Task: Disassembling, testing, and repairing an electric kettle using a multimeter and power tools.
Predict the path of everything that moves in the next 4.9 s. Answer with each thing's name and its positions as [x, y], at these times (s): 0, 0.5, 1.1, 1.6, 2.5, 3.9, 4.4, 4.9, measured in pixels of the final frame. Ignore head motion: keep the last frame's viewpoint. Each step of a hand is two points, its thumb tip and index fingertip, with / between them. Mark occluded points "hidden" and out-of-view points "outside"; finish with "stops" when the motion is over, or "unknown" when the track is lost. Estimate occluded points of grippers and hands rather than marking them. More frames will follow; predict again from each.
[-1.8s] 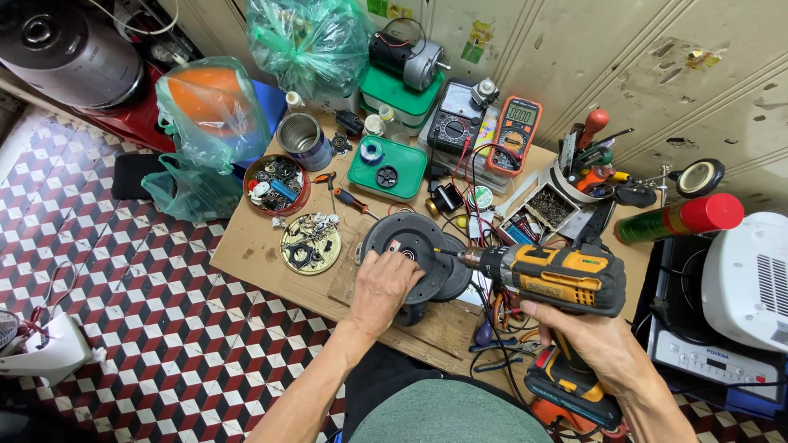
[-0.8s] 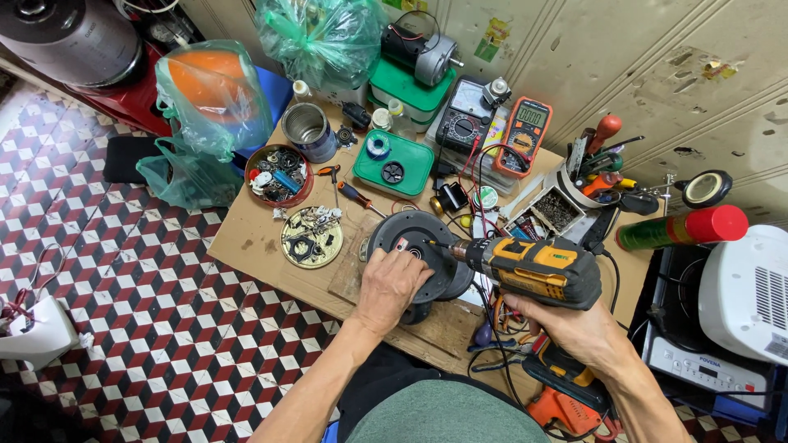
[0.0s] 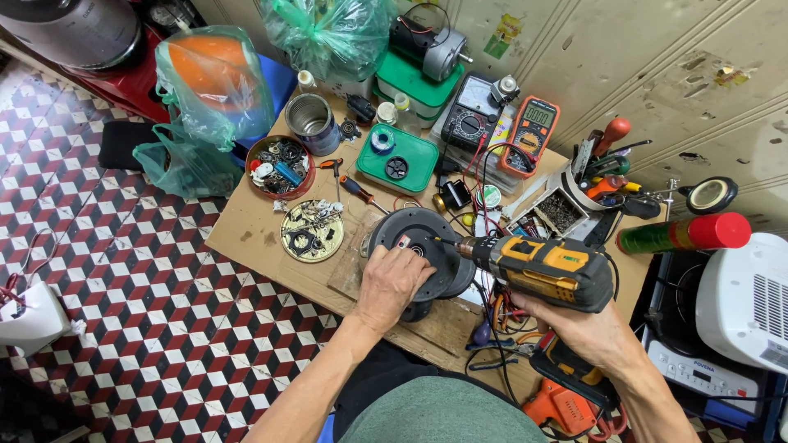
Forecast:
yellow and black cordless drill: [552, 290] [555, 292] [550, 271] [558, 257] [566, 273] [557, 334] [551, 339] [551, 339]
stainless steel electric kettle: [406, 262] [406, 262] [408, 262] [413, 259] [416, 263] [414, 256] [406, 259] [421, 267]
black round kettle bottom cover: [415, 252] [416, 252] [417, 252] [434, 251] [423, 255] [428, 248] [434, 257] [467, 275]
left hand: [431, 271]/[421, 269] [433, 271]/[424, 268] [436, 272]/[426, 269] [457, 280]/[447, 276] [428, 243]/[421, 234] [449, 244]/[444, 238] [465, 254]/[466, 249] [422, 157]/[421, 156]
right hand: [519, 303]/[516, 288] [518, 302]/[524, 300] [516, 283]/[518, 273] [521, 274]/[530, 275] [527, 279]/[525, 278] [550, 326]/[539, 327] [430, 316]/[477, 265] [442, 312]/[480, 291]

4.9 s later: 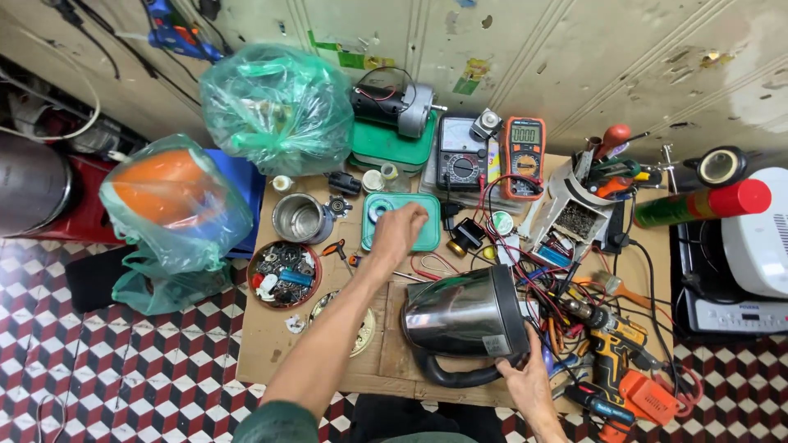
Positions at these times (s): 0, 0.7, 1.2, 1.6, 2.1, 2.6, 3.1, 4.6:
stainless steel electric kettle: [458, 316] [447, 326] [449, 328] [448, 325] [442, 328] [446, 327] [403, 328] [403, 328]
black round kettle bottom cover: [510, 315] [497, 315] [497, 316] [491, 304] [477, 309] [480, 307] [443, 310] [443, 310]
small black ribbed disc: [413, 241] [409, 226] [400, 236] [351, 290] [333, 318] [315, 325] [338, 317] [364, 278]
left hand: [425, 217]/[422, 213] [407, 246]/[412, 217] [401, 243]/[400, 241] [339, 286]/[358, 282] [324, 308]/[337, 311] [307, 313]/[329, 304] [326, 301]/[360, 305] [379, 294]/[367, 249]
right hand: [499, 360]/[525, 322] [487, 361]/[515, 323] [491, 363]/[512, 326] [483, 352]/[484, 332] [480, 356]/[490, 321] [484, 355]/[493, 329] [418, 322]/[417, 307] [393, 276]/[386, 272]

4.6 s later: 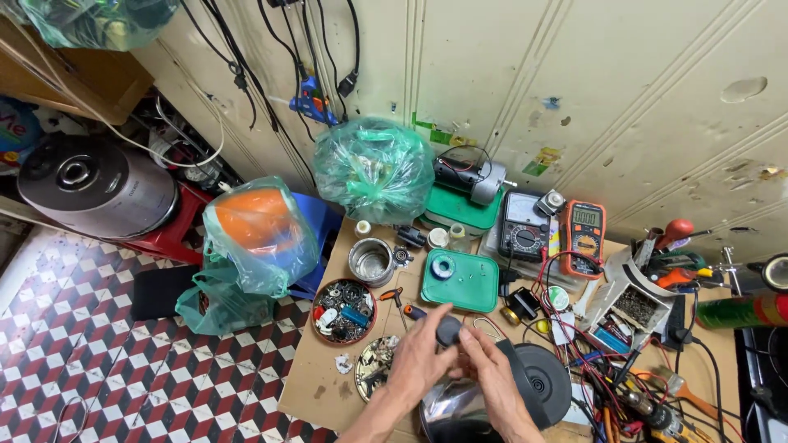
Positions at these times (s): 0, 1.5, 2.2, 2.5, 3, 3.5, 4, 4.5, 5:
small black ribbed disc: [448, 330] [400, 226] hidden hidden hidden hidden hidden hidden hidden
knotted green plastic bag of parts: [374, 170] [355, 140] [367, 162] [366, 175] stops
small bottle with white nozzle cap: [363, 230] [363, 230] hidden hidden hidden hidden [355, 251] [345, 255] [348, 250]
left hand: [455, 350]/[447, 305] [363, 127]/[359, 122] [391, 181]/[374, 166] [349, 202]/[358, 202] [312, 225]/[318, 221] [365, 251]/[346, 229] [369, 258]/[342, 227] [358, 264]/[339, 254] [343, 280]/[331, 263]
right hand: [466, 335]/[455, 332] [397, 229]/[409, 214] [446, 287]/[444, 275] [490, 329]/[486, 320] [474, 351]/[468, 340] [465, 361]/[463, 351] [458, 349]/[460, 346] [470, 366]/[472, 355] [575, 365]/[574, 354]

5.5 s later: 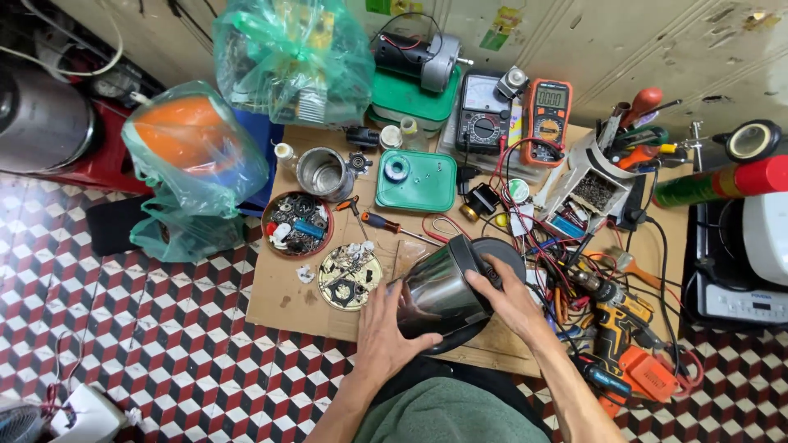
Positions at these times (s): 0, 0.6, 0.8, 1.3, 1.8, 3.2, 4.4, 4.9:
stainless steel electric kettle: [441, 293] [442, 295] [446, 293] [455, 290] [432, 295] [403, 298] [420, 295] [420, 295]
black round kettle bottom cover: [474, 273] [497, 259] [510, 257] [523, 264] [524, 275] [257, 268] [274, 222] [274, 222]
left hand: [437, 340]/[394, 279] [429, 339]/[390, 279] [431, 339]/[390, 281] [457, 331]/[398, 275] [477, 257]/[473, 254] [251, 291]/[258, 283] [331, 269]/[336, 250] [343, 273]/[344, 266]
right hand: [471, 276]/[486, 256] [499, 230]/[497, 223] [524, 227]/[512, 226] [529, 265]/[530, 245] [519, 293]/[530, 264] [349, 320]/[348, 310] [338, 353]/[349, 343] [338, 344]/[346, 332]

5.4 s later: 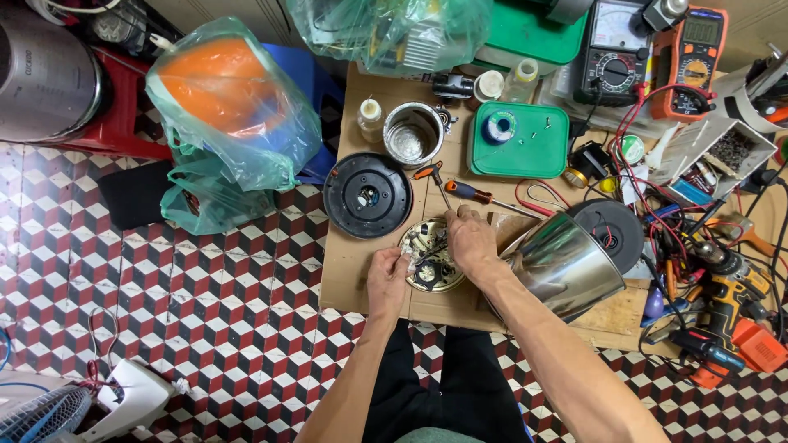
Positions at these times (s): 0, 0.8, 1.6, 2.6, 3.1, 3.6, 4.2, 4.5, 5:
stainless steel electric kettle: [560, 271] [560, 271] [560, 271] [560, 271] [560, 271] [541, 276] [588, 281] [597, 280] [642, 305]
round yellowish lid holding small parts: [432, 255] [423, 255] [422, 255] [423, 252] [438, 265] [478, 275] stops
left hand: [406, 256]/[402, 253] [418, 279]/[416, 250] [414, 272]/[418, 260] [424, 245]/[433, 231] [443, 252]/[448, 230] [500, 273]/[459, 255] [489, 272]/[485, 257] [506, 267]/[509, 248] [624, 327]/[597, 293]
right hand: [455, 220]/[453, 217] [456, 239]/[452, 228] [424, 275]/[425, 269] [435, 301]/[439, 277] [540, 338]/[527, 325] [595, 262]/[578, 260] [644, 310]/[630, 294] [636, 314]/[639, 289] [636, 331]/[637, 307]

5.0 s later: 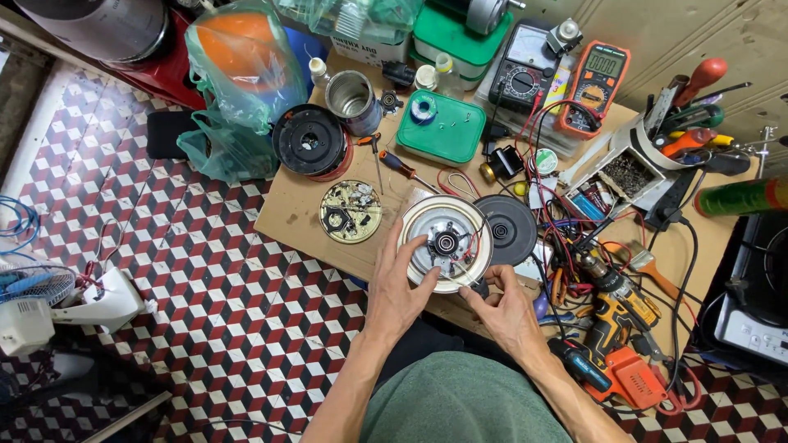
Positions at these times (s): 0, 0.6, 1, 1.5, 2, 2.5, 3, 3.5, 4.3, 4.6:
stainless steel electric kettle: [443, 246] [443, 253] [435, 243] [421, 235] [415, 231] [415, 228] [417, 228] [420, 229] [425, 229] [437, 232]
left hand: [437, 272]/[421, 235] [430, 274]/[420, 247] [421, 264]/[411, 246] [412, 254]/[403, 247] [408, 248]/[397, 247] [405, 243]/[392, 243] [405, 244]/[397, 245] [405, 245]/[398, 244] [410, 247]/[401, 246] [411, 242]/[398, 218]
right hand: [463, 293]/[482, 281] [462, 300]/[482, 287] [459, 289]/[479, 275] [442, 281]/[466, 264] [430, 278]/[457, 264] [424, 277]/[452, 264] [425, 280]/[453, 268] [428, 279]/[455, 270] [437, 280]/[464, 270] [460, 277]/[481, 262]

